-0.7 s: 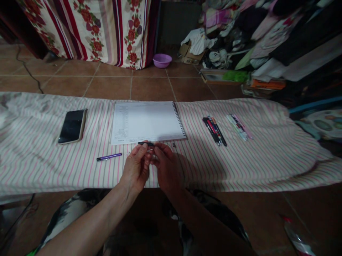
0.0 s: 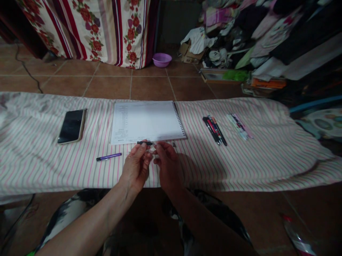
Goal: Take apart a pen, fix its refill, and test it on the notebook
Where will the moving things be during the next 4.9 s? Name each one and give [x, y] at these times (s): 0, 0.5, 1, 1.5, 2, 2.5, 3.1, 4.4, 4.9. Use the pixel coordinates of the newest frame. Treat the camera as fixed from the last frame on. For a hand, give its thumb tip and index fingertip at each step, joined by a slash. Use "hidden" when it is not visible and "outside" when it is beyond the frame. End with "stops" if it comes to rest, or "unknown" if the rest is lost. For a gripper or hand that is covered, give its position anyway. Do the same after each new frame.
right hand: [157, 144]/[157, 144] [155, 145]/[156, 145] [156, 145]/[156, 145] [151, 146]/[153, 144] [151, 145]/[152, 144] stops

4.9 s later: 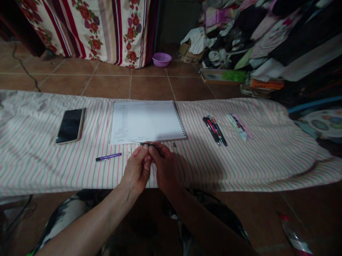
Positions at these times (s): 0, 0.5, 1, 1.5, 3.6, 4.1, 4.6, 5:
black pen with exposed refill: [146, 144] [148, 145] [155, 143] [157, 145] [152, 147] [150, 147] [142, 140] [142, 142]
left hand: [147, 147]/[145, 146] [148, 150]/[148, 148] [157, 159]/[158, 160] [172, 174]/[171, 176] [152, 152]/[149, 146] [151, 151]/[148, 147] [145, 145]/[141, 141] [146, 146]/[141, 143]
right hand: [150, 147]/[150, 145] [152, 146]/[153, 146] [160, 143]/[160, 142] [162, 142]/[163, 138] [155, 148]/[152, 148] unknown

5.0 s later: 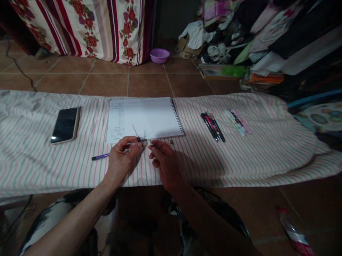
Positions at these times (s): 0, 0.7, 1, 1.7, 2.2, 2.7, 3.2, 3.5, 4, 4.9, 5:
black pen with exposed refill: [139, 139] [138, 139] [138, 139] [139, 140] [140, 141] [142, 142] [142, 142] [143, 140] [149, 138] [153, 140] [149, 141]
left hand: [143, 143]/[138, 141] [142, 144]/[138, 142] [142, 144]/[137, 142] [142, 144]/[138, 143] [143, 146]/[140, 144] [145, 147]/[141, 145] [147, 146]/[141, 144] [148, 144]/[143, 147] [151, 146]/[147, 146] [112, 142]/[111, 139] [109, 140]/[109, 139]
right hand: [151, 148]/[152, 143] [151, 148]/[151, 142] [150, 147]/[150, 141] [154, 142]/[151, 138] [148, 147]/[148, 138] [144, 147]/[143, 141] [143, 147]/[142, 142] [148, 145]/[148, 140] [154, 143]/[152, 140] [157, 138]/[158, 135] [153, 138]/[155, 136]

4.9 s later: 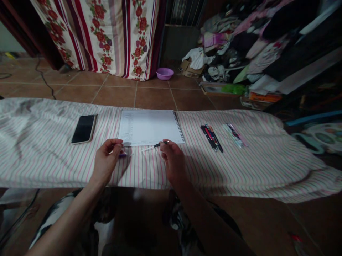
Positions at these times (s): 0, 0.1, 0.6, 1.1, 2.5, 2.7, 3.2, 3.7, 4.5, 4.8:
black pen with exposed refill: [157, 146] [154, 146] [152, 146] [153, 143] hidden [150, 148] [149, 149] [147, 149] [151, 150] [153, 150]
left hand: [123, 144]/[121, 142] [120, 143]/[120, 142] [131, 151]/[136, 150] [126, 150]/[131, 147] [124, 150]/[127, 150] [125, 151]/[129, 151] [123, 150]/[127, 149] stops
right hand: [160, 143]/[162, 141] [158, 144]/[159, 142] [153, 145]/[154, 139] [154, 142]/[153, 136] unknown

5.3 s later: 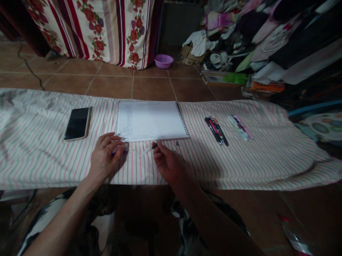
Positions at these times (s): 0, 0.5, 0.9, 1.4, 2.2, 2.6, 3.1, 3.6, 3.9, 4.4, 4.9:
left hand: [122, 145]/[124, 145] [125, 151]/[126, 149] [129, 152]/[129, 149] [131, 151]/[132, 149] [130, 151]/[132, 149] [132, 148]/[134, 148] [136, 148]/[139, 148] [141, 148]/[143, 148] [142, 147]/[143, 148] [144, 149]/[146, 146] [147, 150]/[147, 147]
right hand: [157, 142]/[158, 142] [157, 140]/[159, 140] [159, 140]/[161, 140] [159, 141]/[162, 139] [162, 139]/[164, 136] [160, 138]/[160, 134] [158, 146]/[157, 143] [153, 149]/[151, 143] [154, 147]/[152, 142] [153, 145]/[153, 144] [151, 143]/[151, 145]

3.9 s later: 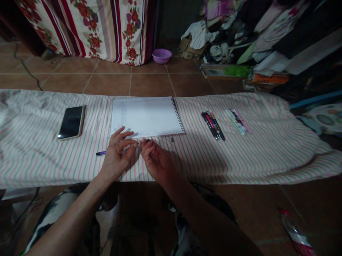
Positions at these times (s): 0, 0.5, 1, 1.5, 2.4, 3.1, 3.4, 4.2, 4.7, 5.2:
black pen with exposed refill: [148, 142] [148, 142] [144, 142] [143, 141] [137, 138] [140, 141] [140, 142] [142, 144] [153, 137] [151, 138]
left hand: [136, 144]/[138, 145] [138, 146]/[140, 142] [141, 146]/[142, 143] [141, 144]/[142, 141] [137, 142]/[136, 139] [140, 145]/[141, 142] [140, 146]/[141, 143] [141, 146]/[142, 146] [132, 139]/[132, 142] [131, 139]/[132, 140]
right hand: [150, 143]/[147, 138] [148, 142]/[148, 140] [145, 140]/[145, 142] [143, 142]/[143, 143] [147, 144]/[145, 141] [146, 145]/[141, 141] [146, 145]/[141, 142] [144, 148]/[140, 143] [150, 140]/[150, 138] [150, 140]/[150, 138]

